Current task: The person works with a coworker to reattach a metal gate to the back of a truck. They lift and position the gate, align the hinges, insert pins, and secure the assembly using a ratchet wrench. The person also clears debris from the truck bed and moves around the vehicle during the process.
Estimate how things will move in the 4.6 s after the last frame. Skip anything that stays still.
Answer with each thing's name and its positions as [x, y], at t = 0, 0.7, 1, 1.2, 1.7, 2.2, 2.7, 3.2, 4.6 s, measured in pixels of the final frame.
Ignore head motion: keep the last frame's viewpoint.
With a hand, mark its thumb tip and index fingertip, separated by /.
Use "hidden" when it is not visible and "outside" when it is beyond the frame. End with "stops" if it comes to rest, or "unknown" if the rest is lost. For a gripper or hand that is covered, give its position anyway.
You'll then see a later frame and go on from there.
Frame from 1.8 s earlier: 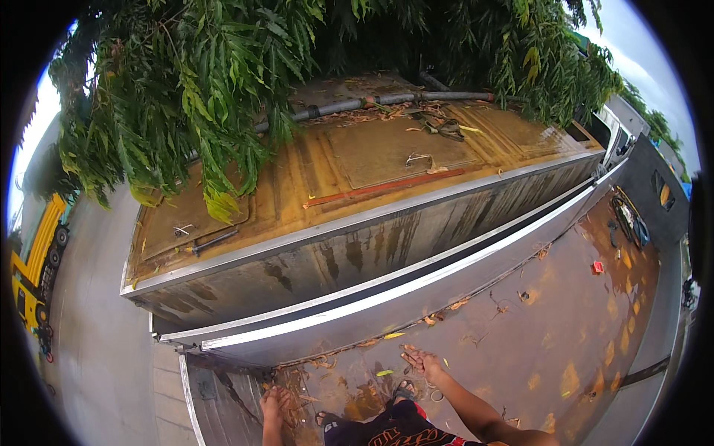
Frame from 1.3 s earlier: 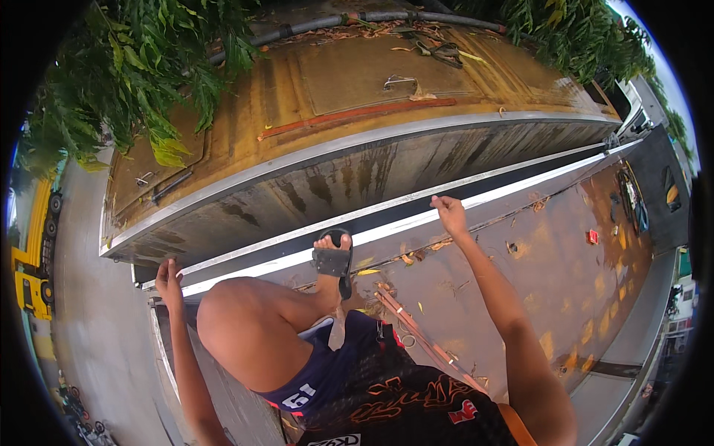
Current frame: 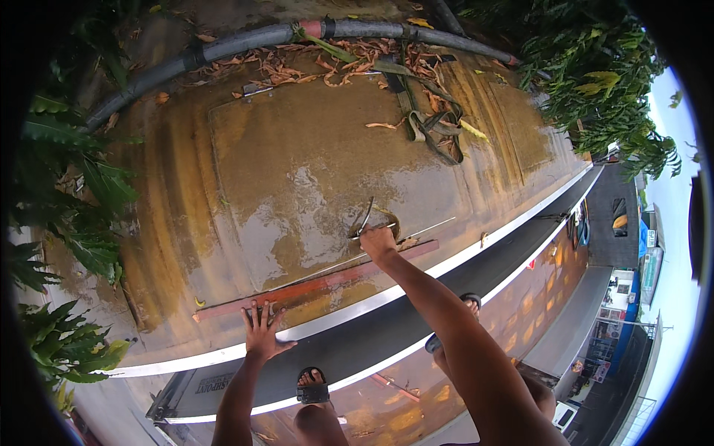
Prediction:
left hand: [294, 344]/[282, 309] [304, 189]/[258, 191] [285, 104]/[240, 121] [298, 92]/[263, 120] [292, 100]/[275, 126] [294, 96]/[282, 119] [306, 53]/[298, 72] [355, 30]/[349, 57] [318, 43]/[327, 58]
right hand: [362, 244]/[369, 234] [366, 194]/[367, 183] [353, 40]/[357, 37] [347, 43]/[343, 33] [355, 30]/[343, 27] [253, 27]/[249, 29] [245, 31]/[242, 34] stops

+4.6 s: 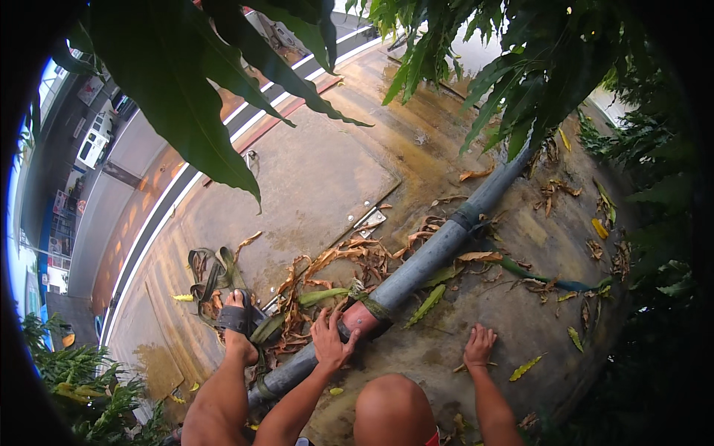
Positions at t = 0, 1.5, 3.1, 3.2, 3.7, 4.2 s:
left hand: [359, 330]/[338, 312] [237, 182]/[223, 175] [321, 77]/[314, 71] [323, 79]/[317, 74] [313, 82]/[314, 80] [264, 5]/[264, 7]
right hand: [473, 330]/[475, 324] [286, 139]/[294, 128] [349, 67]/[350, 65] [351, 68]/[352, 65] [350, 72]/[352, 70] [350, 78]/[352, 75]

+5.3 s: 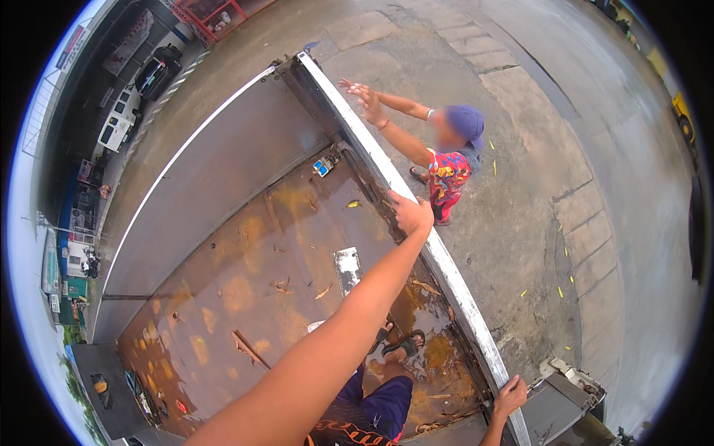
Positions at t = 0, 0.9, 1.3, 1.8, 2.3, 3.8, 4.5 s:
gray metal truck gate: [402, 217] [381, 196] [386, 206] [388, 202] [405, 216] [419, 193] [451, 206]
left hand: [420, 200]/[388, 193] [422, 212]/[387, 205] [417, 216]/[383, 207] [419, 214]/[386, 205] [427, 205]/[392, 194] [305, 198]/[305, 192] [236, 122]/[227, 119]
right hand: [516, 378]/[513, 384] [503, 385]/[505, 389] [498, 388]/[501, 391] [489, 389]/[502, 388] [493, 383]/[512, 387] [416, 206]/[441, 209] [402, 161]/[424, 167]

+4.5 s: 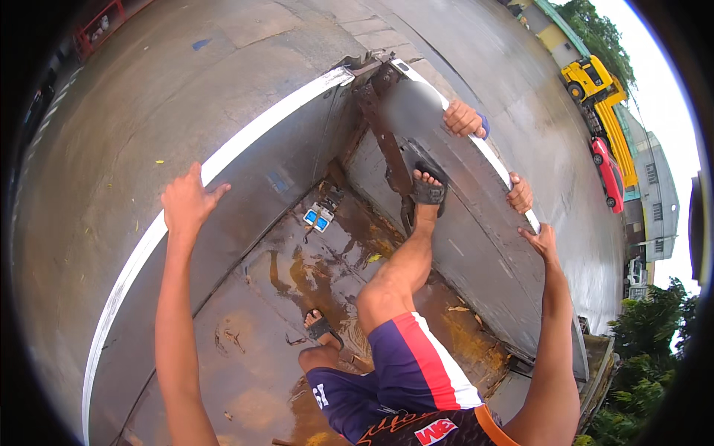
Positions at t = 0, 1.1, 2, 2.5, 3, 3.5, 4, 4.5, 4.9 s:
gray metal truck gate: [480, 234] [461, 169] [485, 182] [524, 217] [559, 290] [557, 300] [570, 310] [570, 325] [571, 332]
left hand: [226, 187]/[195, 180] [178, 211]/[148, 192] [193, 197]/[153, 172] [572, 235]/[574, 223] [574, 290]/[560, 287] [579, 328]/[569, 317] [577, 326]/[571, 316] [574, 319]/[568, 309] [570, 336]/[565, 326]
right hand: [523, 232]/[536, 234] [528, 203]/[537, 202] [525, 201]/[530, 200] [553, 206]/[552, 216] [544, 372]/[545, 383] [587, 339]/[585, 342] [583, 333]/[580, 338] [585, 328]/[581, 335] [580, 343]/[577, 349]

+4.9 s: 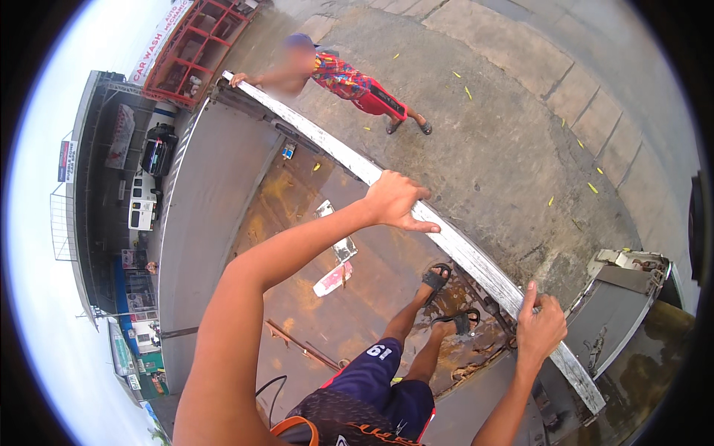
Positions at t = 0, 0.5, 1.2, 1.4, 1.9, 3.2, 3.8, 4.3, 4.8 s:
gray metal truck gate: [413, 212] [453, 238] [522, 306] [542, 315] [553, 332] [538, 333] [539, 333] [539, 319] [539, 319]
left hand: [435, 230]/[412, 201] [424, 220]/[413, 194] [444, 267]/[445, 232] [487, 331]/[506, 290] [493, 345]/[523, 326] [498, 338]/[530, 318] [498, 342]/[529, 323] [566, 334]/[567, 354] [544, 318]/[550, 347]
right hand: [534, 283]/[536, 307] [524, 283]/[527, 306] [532, 296]/[531, 310] [554, 331]/[551, 344] [556, 355]/[553, 371] [541, 431]/[550, 411] [545, 432]/[541, 421] [543, 385]/[550, 379] [512, 377]/[531, 359]

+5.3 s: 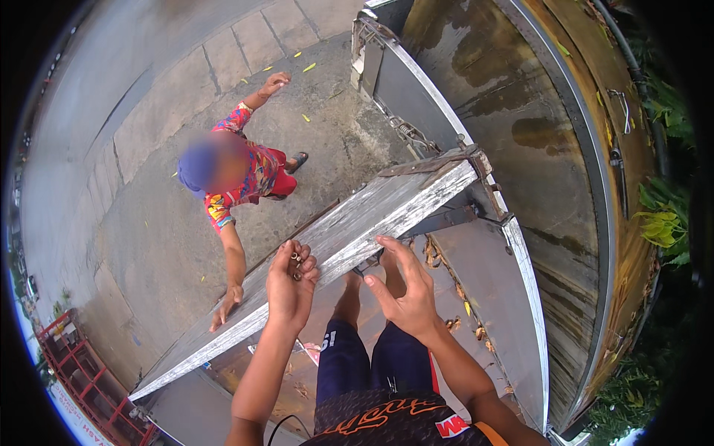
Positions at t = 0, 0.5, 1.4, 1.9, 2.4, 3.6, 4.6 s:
gray metal truck gate: [318, 248] [344, 237] [366, 218] [362, 214] [342, 223] [369, 224] [369, 224]
metal hinge plate with bolts: [377, 29] [377, 29] [377, 29] [377, 29] [377, 29] [426, 172] [449, 188]
left hand: [285, 239]/[294, 250] [315, 221]/[325, 229] [306, 240]/[310, 236] [310, 238]/[314, 235] [323, 226]/[330, 226] [402, 177]/[409, 176] [426, 173]/[426, 155]
right hand: [369, 278]/[384, 239] [401, 252]/[406, 231] [466, 190]/[476, 158] [464, 192]/[474, 159] [457, 210]/[457, 191] [442, 151]/[442, 136] [450, 157]/[437, 132]

